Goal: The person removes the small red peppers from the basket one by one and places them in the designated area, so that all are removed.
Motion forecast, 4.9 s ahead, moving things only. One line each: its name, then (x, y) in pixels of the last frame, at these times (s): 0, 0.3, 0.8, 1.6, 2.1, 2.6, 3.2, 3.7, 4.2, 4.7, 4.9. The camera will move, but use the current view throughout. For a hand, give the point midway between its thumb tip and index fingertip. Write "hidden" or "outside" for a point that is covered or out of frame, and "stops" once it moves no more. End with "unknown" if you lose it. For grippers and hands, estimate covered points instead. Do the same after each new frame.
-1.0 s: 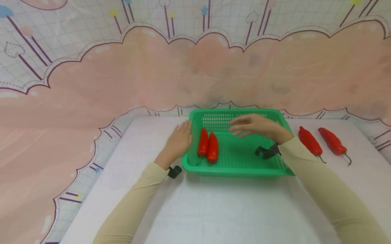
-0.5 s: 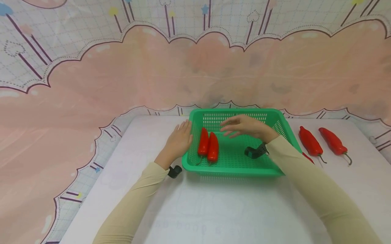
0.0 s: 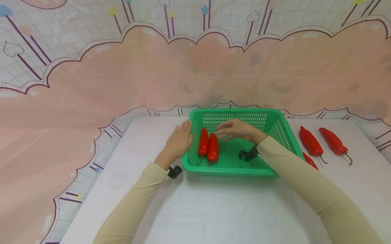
red pepper: (213, 148) (213, 148) (213, 148) (215, 148) (215, 147) (216, 147) (217, 147) (219, 146) (219, 146) (220, 144) (220, 142)
right hand: (213, 131) (213, 133) (213, 136) (211, 141) (212, 142) (213, 142) (212, 144) (214, 143) (215, 143) (215, 140) (216, 138)

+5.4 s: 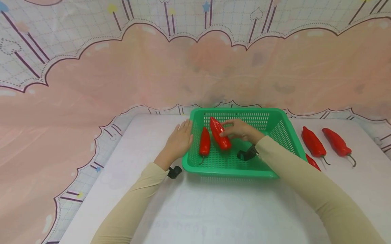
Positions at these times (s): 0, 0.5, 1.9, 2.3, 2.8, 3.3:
red pepper: (220, 134) (218, 127) (224, 111) (234, 111) (250, 113) (268, 112)
right hand: (215, 130) (214, 123) (221, 107) (231, 107) (247, 109) (264, 109)

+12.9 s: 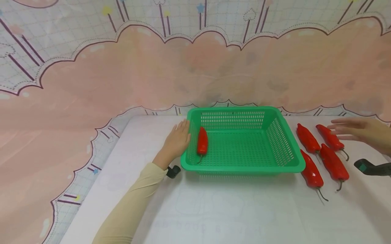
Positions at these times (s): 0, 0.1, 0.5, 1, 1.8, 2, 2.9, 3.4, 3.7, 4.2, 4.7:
right hand: (326, 125) (323, 124) (306, 123) (285, 122) (259, 121) (253, 122) (229, 120) (216, 120) (210, 120) (200, 123) (201, 128)

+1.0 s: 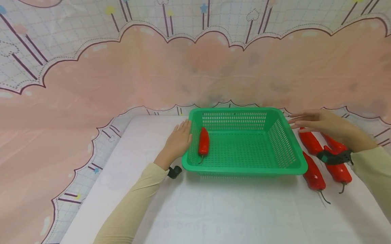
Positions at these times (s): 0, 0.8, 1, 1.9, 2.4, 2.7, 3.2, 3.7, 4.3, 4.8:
right hand: (288, 123) (261, 122) (255, 122) (231, 121) (218, 121) (212, 121) (201, 123) (202, 129) (207, 134) (205, 138)

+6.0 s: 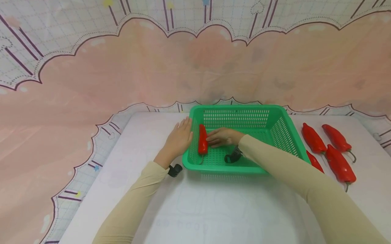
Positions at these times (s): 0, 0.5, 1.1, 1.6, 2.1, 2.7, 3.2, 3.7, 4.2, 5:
red pepper: (203, 140) (203, 140) (204, 139) (204, 139) (203, 139) (205, 134) (206, 127) (209, 123) (210, 118) (215, 107)
right hand: (202, 139) (201, 138) (202, 139) (202, 138) (200, 136) (201, 131) (204, 125) (206, 120) (208, 115) (213, 105)

